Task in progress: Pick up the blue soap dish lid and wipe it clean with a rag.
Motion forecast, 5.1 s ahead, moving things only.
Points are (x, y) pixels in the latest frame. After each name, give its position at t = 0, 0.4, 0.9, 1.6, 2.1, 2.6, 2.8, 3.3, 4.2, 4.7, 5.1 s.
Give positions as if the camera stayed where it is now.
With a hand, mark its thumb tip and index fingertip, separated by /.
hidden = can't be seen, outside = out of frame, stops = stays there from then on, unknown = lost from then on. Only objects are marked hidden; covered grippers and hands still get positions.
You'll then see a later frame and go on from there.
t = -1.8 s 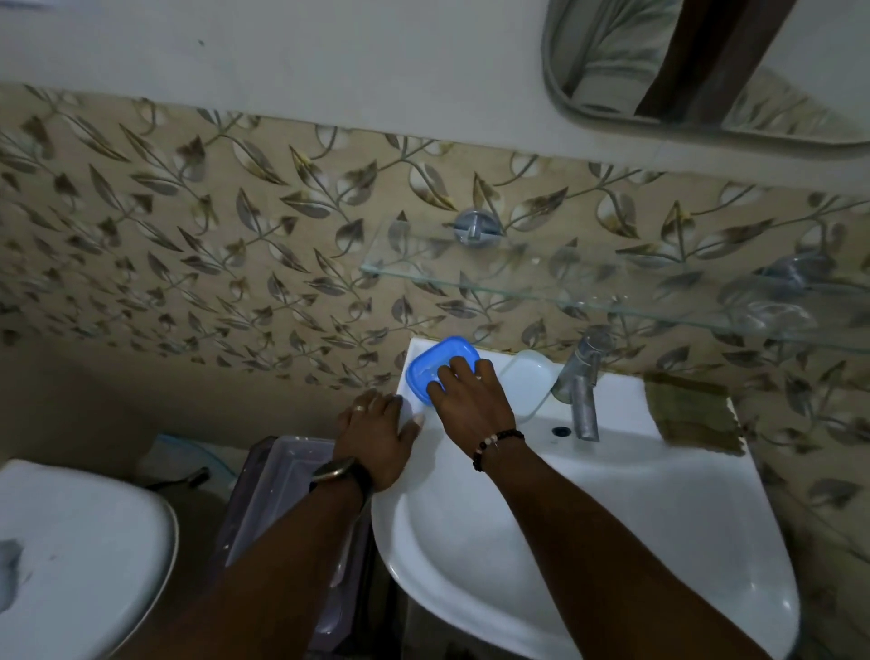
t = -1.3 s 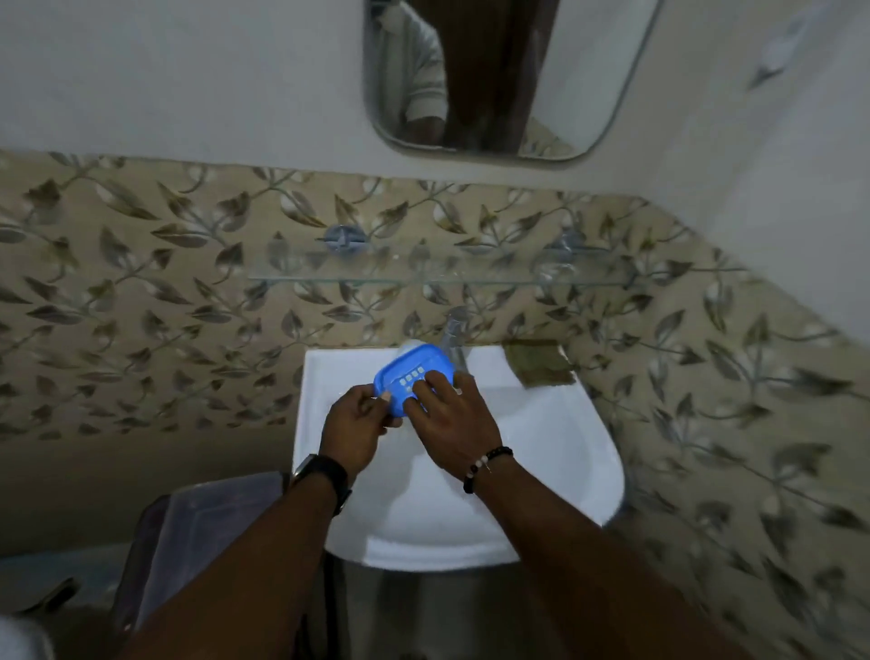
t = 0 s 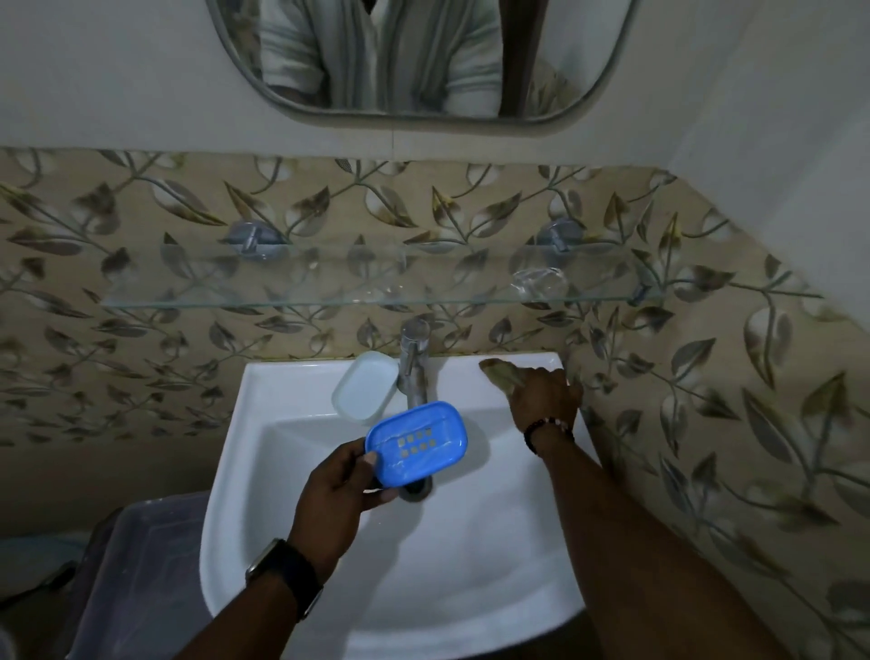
blue soap dish lid: (416, 444) (426, 433) (411, 453) (406, 428) (435, 420) (397, 427) (408, 433) (392, 449) (364, 462) (370, 470) (375, 492)
olive green rag: (506, 376) (396, 436) (365, 467) (361, 479) (394, 454) (428, 449) (396, 466) (374, 515) (400, 497) (423, 493) (406, 481)
left hand: (369, 456)/(384, 445) (380, 445)/(397, 435) (352, 470)/(373, 456) (348, 450)/(367, 436) (380, 438)/(396, 422) (344, 435)/(360, 421) (358, 452)/(375, 440) (334, 460)/(345, 443) (307, 462)/(331, 457) (320, 469)/(349, 467) (357, 486)/(393, 477)
right hand: (524, 392)/(524, 385) (426, 466)/(405, 436) (375, 502)/(348, 467) (387, 513)/(368, 488) (417, 468)/(397, 459) (448, 479)/(422, 457) (421, 502)/(388, 469) (386, 506)/(361, 492) (435, 488)/(412, 458) (436, 484)/(401, 461) (404, 490)/(384, 450)

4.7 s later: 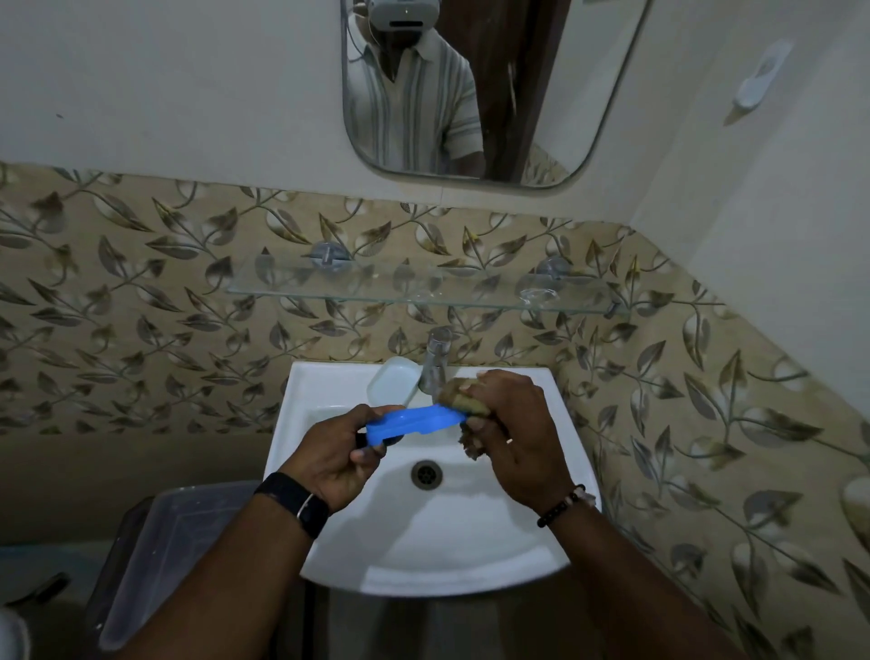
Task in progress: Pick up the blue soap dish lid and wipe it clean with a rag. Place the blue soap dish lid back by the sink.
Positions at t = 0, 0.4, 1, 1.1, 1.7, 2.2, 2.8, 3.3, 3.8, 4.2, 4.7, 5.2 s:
blue soap dish lid: (415, 423) (427, 425) (449, 435) (455, 439) (461, 403) (461, 397) (418, 402) (451, 403) (435, 418) (377, 424) (317, 384) (328, 387)
olive green rag: (468, 414) (460, 400) (471, 392) (475, 394) (487, 438) (442, 411) (456, 412) (491, 461) (478, 473) (417, 485) (441, 485) (474, 469)
left hand: (379, 418)/(402, 416) (412, 423)/(435, 422) (423, 396)/(430, 415) (428, 391)/(443, 414) (427, 404)/(438, 410) (423, 417)/(433, 419) (376, 399)/(391, 407) (415, 429)/(419, 419) (373, 421)/(369, 393) (326, 431)/(337, 430) (287, 392)/(291, 396) (300, 390)/(295, 395)
right hand: (477, 408)/(455, 390) (457, 407)/(448, 376) (473, 401)/(463, 384) (477, 402)/(465, 385) (501, 399)/(488, 406) (445, 441)/(432, 392) (475, 448)/(450, 406) (504, 412)/(466, 433) (478, 408)/(455, 418) (415, 420)/(395, 437) (431, 466)/(426, 464) (465, 457)/(460, 449)

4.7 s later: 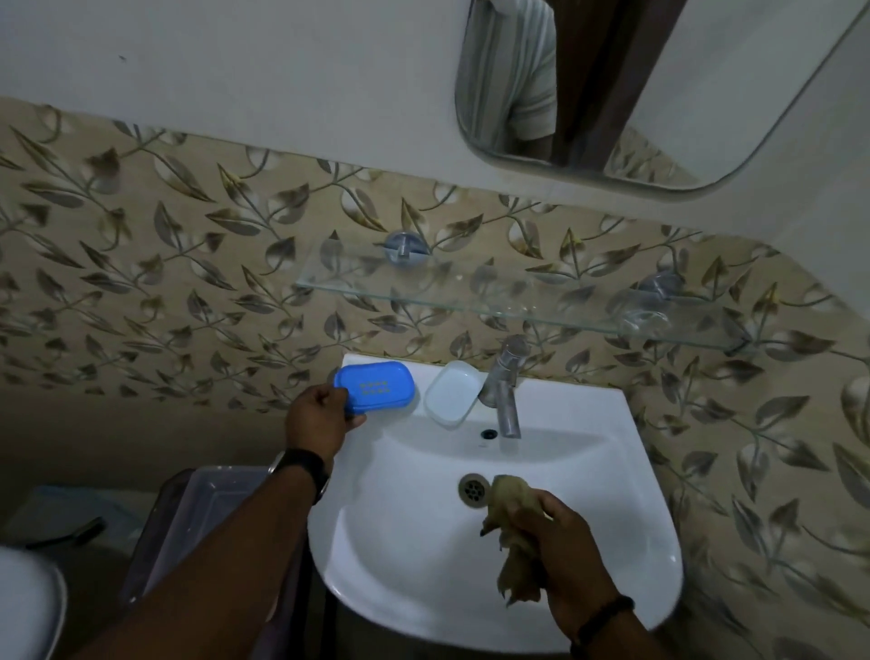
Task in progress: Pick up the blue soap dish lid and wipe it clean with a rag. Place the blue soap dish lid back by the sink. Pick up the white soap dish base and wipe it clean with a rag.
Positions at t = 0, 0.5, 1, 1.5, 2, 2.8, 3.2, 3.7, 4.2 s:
white soap dish base: (454, 392) (454, 392) (454, 392) (454, 392) (454, 392) (454, 392) (454, 392) (447, 422) (451, 466)
olive green rag: (515, 532) (549, 513) (596, 434) (587, 399) (598, 398) (605, 416) stops
left hand: (342, 393)/(347, 399) (354, 389)/(347, 393) (444, 397)/(434, 386) (598, 454)/(601, 418) (601, 443)/(599, 404) (414, 429)/(414, 396) (428, 438)/(427, 407) (410, 426)/(420, 436) (455, 453)/(445, 442)
right hand: (506, 509)/(500, 505) (540, 498)/(535, 488) (595, 420)/(601, 409) (594, 431)/(590, 402) (607, 444)/(601, 409) (434, 425)/(423, 411) (454, 426)/(448, 429) (446, 472)/(442, 467) (448, 487)/(453, 504)

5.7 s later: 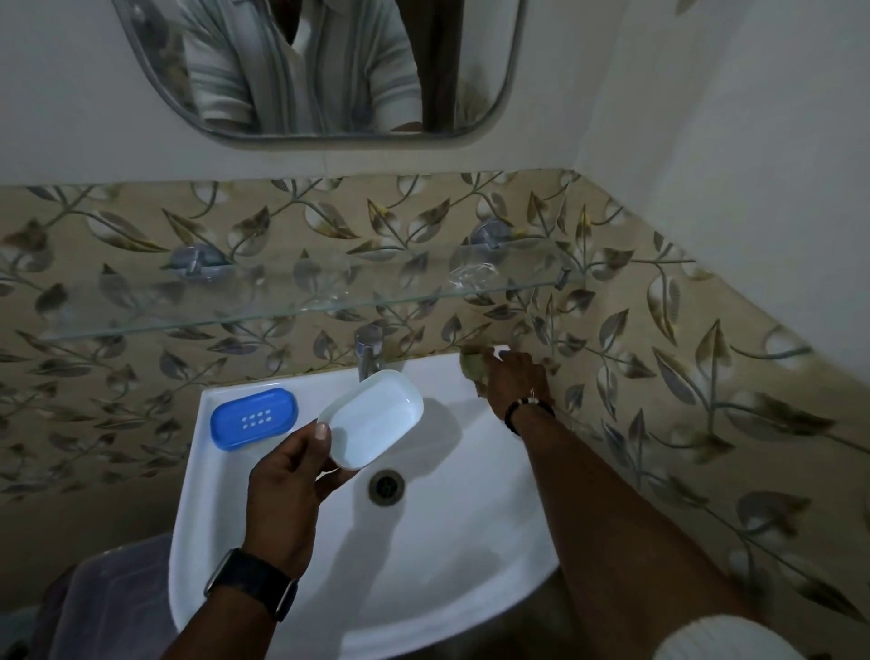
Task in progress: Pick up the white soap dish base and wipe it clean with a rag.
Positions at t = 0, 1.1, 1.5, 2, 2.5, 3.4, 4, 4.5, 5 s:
white soap dish base: (371, 419) (389, 388) (362, 403) (356, 409) (361, 401) (354, 416) (372, 401) (366, 381) (361, 422)
olive green rag: (477, 366) (352, 410) (369, 389) (365, 386) (317, 443) (394, 392) (429, 423) (418, 434) (393, 385)
left hand: (320, 430)/(332, 417) (338, 403)/(360, 400) (323, 407)/(346, 404) (302, 410)/(326, 409) (297, 413)/(328, 411) (328, 429)/(321, 444) (305, 400)/(328, 420) (293, 408)/(336, 393) (310, 399)/(314, 358)
right hand: (490, 381)/(487, 356) (361, 439)/(349, 419) (392, 417)/(373, 398) (400, 422)/(373, 396) (339, 467)/(317, 460) (382, 418)/(397, 394) (430, 357)/(441, 371) (395, 367)/(409, 338) (380, 393)/(374, 374)

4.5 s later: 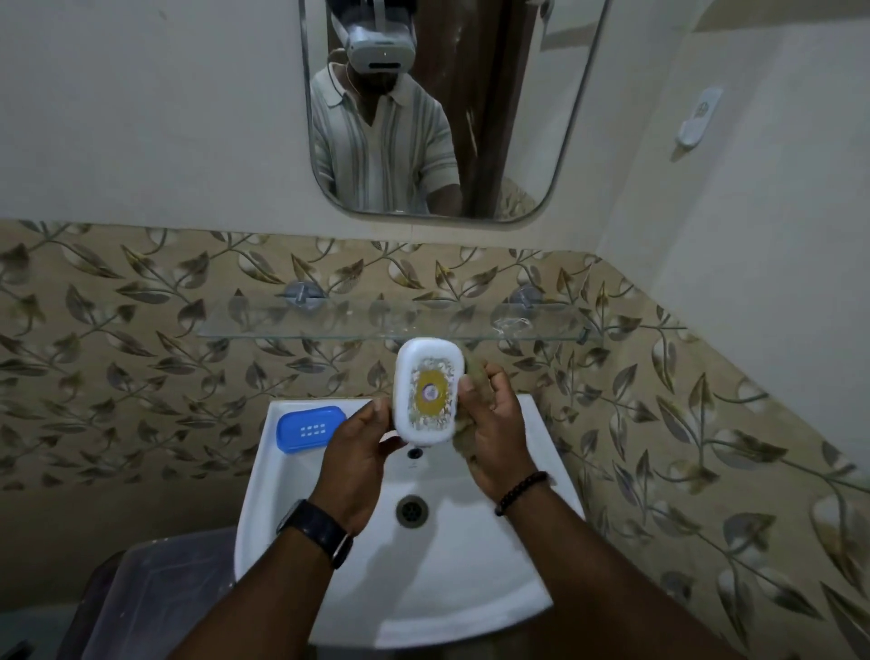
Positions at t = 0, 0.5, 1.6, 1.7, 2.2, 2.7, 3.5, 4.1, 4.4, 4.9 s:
white soap dish base: (428, 392) (425, 420) (419, 410) (424, 414) (427, 412) (416, 411) (422, 414) (424, 418) (427, 419) (419, 427)
olive green rag: (466, 435) (456, 390) (465, 428) (470, 433) (475, 419) (474, 421) (511, 422) (505, 405) (514, 416) (514, 416)
left hand: (384, 398)/(412, 393) (399, 391)/(401, 365) (389, 388)/(406, 380) (399, 393)/(416, 388) (392, 403)/(402, 402) (372, 414)/(374, 398) (380, 414)/(384, 395) (379, 419)/(384, 397) (383, 421)/(390, 400) (371, 430)/(378, 407)
right hand: (456, 380)/(466, 362) (447, 395)/(445, 379) (465, 403)/(455, 393) (466, 391)/(461, 397) (460, 407)/(474, 392) (485, 394)/(485, 387) (520, 410)/(513, 402) (521, 424)/(516, 397) (490, 426)/(503, 403) (499, 398)/(522, 365)

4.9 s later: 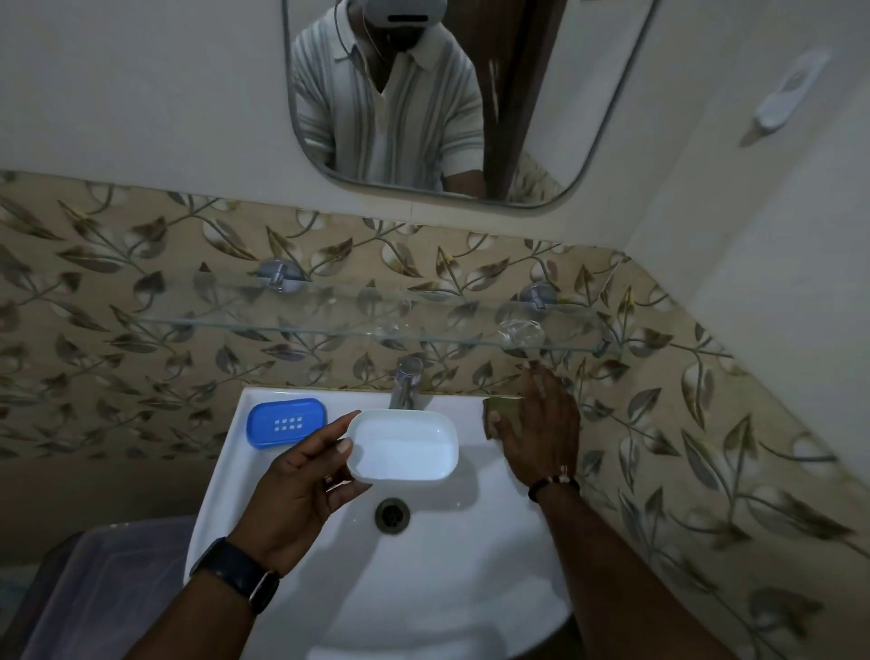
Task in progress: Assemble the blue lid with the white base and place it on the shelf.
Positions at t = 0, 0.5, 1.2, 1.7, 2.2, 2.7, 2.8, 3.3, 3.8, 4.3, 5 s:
blue soap dish lid: (287, 422) (287, 422) (287, 422) (287, 422) (284, 419) (305, 401) (308, 397) (280, 439) (306, 439) (310, 441) (330, 435)
white soap dish base: (402, 446) (291, 482) (157, 518) (141, 529) (157, 495) (241, 467) (247, 465) (241, 429) (264, 415) (293, 402) (319, 409)
left hand: (345, 448)/(357, 417) (221, 492)/(244, 451) (61, 550)/(98, 499) (41, 559)/(74, 509) (76, 524)/(98, 485) (181, 473)/(190, 444) (188, 470)/(194, 443) (231, 451)/(233, 420) (248, 448)/(257, 409) (282, 458)/(264, 391) (301, 437)/(275, 352)
right hand: (498, 411)/(527, 374) (377, 413)/(413, 349) (258, 471)/(263, 405) (290, 448)/(271, 425) (315, 439)/(291, 411) (337, 382)/(318, 365) (341, 378)/(324, 362) (297, 406)/(290, 397) (325, 399)/(318, 389) (316, 411)/(340, 359) (338, 418)/(347, 381)

